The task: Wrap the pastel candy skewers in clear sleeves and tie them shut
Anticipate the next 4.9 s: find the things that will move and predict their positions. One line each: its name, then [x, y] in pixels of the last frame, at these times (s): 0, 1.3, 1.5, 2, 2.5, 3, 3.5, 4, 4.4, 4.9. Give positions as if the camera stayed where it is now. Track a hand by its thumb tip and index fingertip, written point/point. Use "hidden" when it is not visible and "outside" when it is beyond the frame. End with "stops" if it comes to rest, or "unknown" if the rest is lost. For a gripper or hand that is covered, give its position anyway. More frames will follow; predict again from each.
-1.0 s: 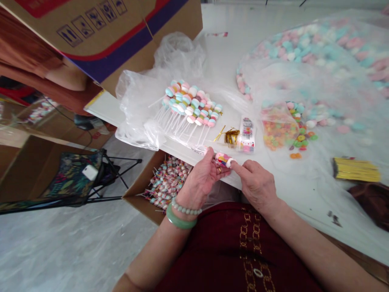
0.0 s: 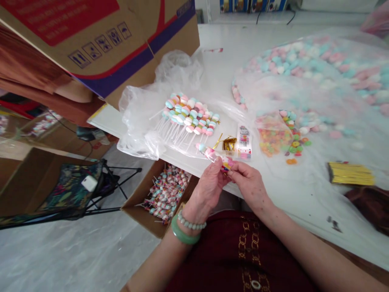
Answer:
pastel candy skewer in clear sleeve: [213, 155] [208, 164] [210, 158] [194, 149] [185, 147] [180, 147] [217, 151] [221, 151] [221, 213] [214, 148]
gold twist tie: [218, 140] [218, 140] [218, 140] [218, 140] [220, 139] [221, 138] [215, 149] [208, 163] [202, 163] [192, 163]
left hand: [222, 158]/[229, 159] [230, 172]/[233, 167] [223, 175]/[226, 188] [194, 164]/[197, 170] [186, 162]/[188, 167] [183, 164]/[186, 167] [216, 166]/[217, 175] [216, 163]/[213, 177] [207, 193]/[201, 200] [188, 166]/[195, 163]
right hand: [229, 173]/[226, 175] [227, 172]/[222, 182] [229, 174]/[229, 166] [218, 136]/[214, 133] [224, 130]/[225, 132] [226, 133]/[225, 134] [219, 167]/[221, 172] [217, 169]/[222, 161] [213, 199]/[209, 201] [196, 165]/[196, 176]

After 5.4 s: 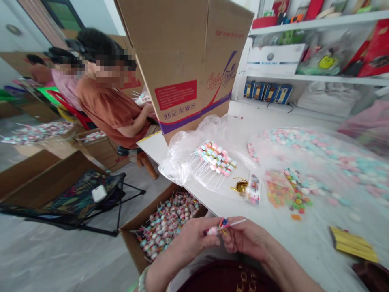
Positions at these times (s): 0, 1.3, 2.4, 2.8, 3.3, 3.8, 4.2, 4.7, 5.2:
clear printed sleeve: hidden hidden [255, 187] [231, 204] [210, 204] [216, 211] [209, 192] [220, 181] [220, 182]
right hand: [222, 228]/[222, 235] [246, 176]/[247, 180] [267, 182]/[264, 183] [229, 185]/[226, 186] [221, 181]/[220, 185] unknown

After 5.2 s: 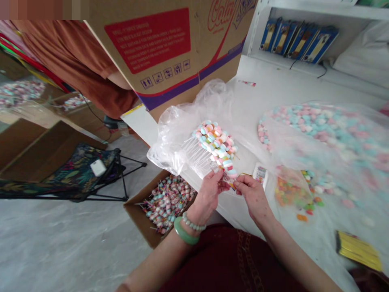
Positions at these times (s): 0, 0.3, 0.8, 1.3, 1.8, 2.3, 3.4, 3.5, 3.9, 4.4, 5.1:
clear printed sleeve: [221, 178] [211, 169] [204, 164] [212, 170] [216, 173] [216, 174] [213, 174] [214, 176] [216, 173] [221, 173] [218, 176]
pastel candy skewer: [229, 168] [238, 165] [230, 178] [228, 181] [227, 184] [223, 180] [213, 174] [214, 175] [214, 171] [219, 170] [216, 173]
left hand: [223, 167]/[226, 171] [207, 163]/[209, 164] [200, 159]/[203, 162] [218, 165]/[221, 166] [218, 167]/[221, 168] [222, 169]/[223, 170] [213, 167]/[217, 170] [214, 168]/[217, 170] [230, 179]/[229, 181] [227, 181]/[228, 182] [232, 186]/[228, 186]
right hand: [233, 182]/[234, 187] [246, 186]/[245, 189] [249, 195]/[245, 195] [243, 196]/[241, 198] [237, 199]/[239, 201] [238, 194]/[234, 196] [237, 191]/[236, 195] [236, 191]/[236, 195] [236, 187]/[234, 178] [237, 187]/[233, 179] [234, 190]/[231, 178]

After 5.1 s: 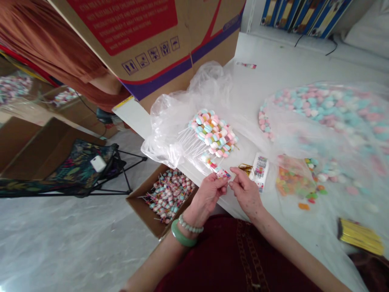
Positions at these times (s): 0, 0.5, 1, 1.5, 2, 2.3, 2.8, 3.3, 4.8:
clear printed sleeve: [216, 168] [214, 169] [215, 169] [222, 165] [215, 162] [213, 162] [225, 165] [228, 164] [250, 198]
pastel candy skewer: [213, 165] [213, 168] [215, 169] [222, 165] [215, 162] [213, 162] [225, 165] [228, 164] [250, 198]
gold twist tie: hidden hidden hidden hidden hidden [241, 149] [225, 173] hidden hidden
left hand: [231, 178]/[227, 179] [226, 173]/[228, 178] [229, 177]/[233, 176] [230, 183]/[231, 191] [213, 172]/[211, 180] [211, 173]/[211, 178] [222, 176]/[220, 182] [226, 177]/[223, 184] [231, 204]/[227, 210]
right hand: [233, 182]/[230, 170] [230, 184]/[224, 189] [227, 184]/[227, 189] [229, 177]/[228, 175] [241, 149]/[237, 151] [244, 150]/[241, 152] [232, 173]/[228, 172] [230, 181]/[218, 175] [223, 206]/[224, 197]

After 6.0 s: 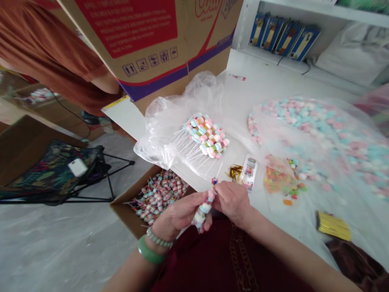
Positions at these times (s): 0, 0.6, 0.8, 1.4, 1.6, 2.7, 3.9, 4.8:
clear printed sleeve: [205, 208] [166, 210] hidden hidden hidden hidden hidden hidden
pastel candy skewer: [204, 210] [166, 210] hidden hidden hidden hidden hidden hidden
gold twist tie: [215, 191] [183, 202] hidden hidden hidden hidden hidden hidden
clear printed sleeve: [249, 173] [249, 173] [249, 173] [244, 174] [224, 179] [186, 175] [222, 169] [211, 162]
pastel candy skewer: hidden hidden hidden [220, 145] [220, 145] [224, 150] [235, 152] [238, 161]
left hand: [209, 188]/[219, 206] [177, 207]/[178, 209] [150, 203]/[149, 197] [237, 185]/[237, 177] [234, 178]/[234, 177] [194, 170]/[196, 169] [222, 163]/[223, 167] [205, 159]/[207, 160]
right hand: [212, 192]/[219, 198] [231, 186]/[228, 191] [250, 175]/[254, 173] [250, 179]/[252, 170] [228, 180]/[232, 175] [214, 168]/[215, 173] [227, 173]/[228, 179] [244, 181]/[242, 187]

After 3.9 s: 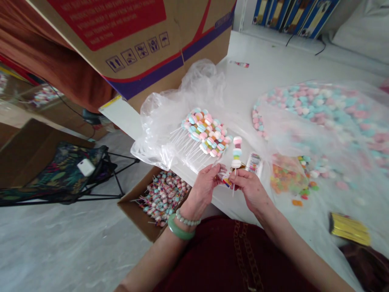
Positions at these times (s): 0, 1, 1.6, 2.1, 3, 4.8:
clear printed sleeve: [222, 174] [212, 165] [205, 164] [213, 167] [218, 172] [210, 168]
pastel candy skewer: [237, 152] [241, 162] [235, 179] [230, 181] [224, 178] [209, 167]
left hand: [223, 165]/[225, 169] [206, 160]/[207, 161] [204, 157]/[206, 159] [221, 166]/[224, 170] [225, 170]/[227, 173] unknown
right hand: [228, 176]/[230, 183] [248, 184]/[246, 190] [259, 197]/[253, 189] [244, 200]/[240, 203] [243, 197]/[237, 197] [228, 183]/[225, 186]

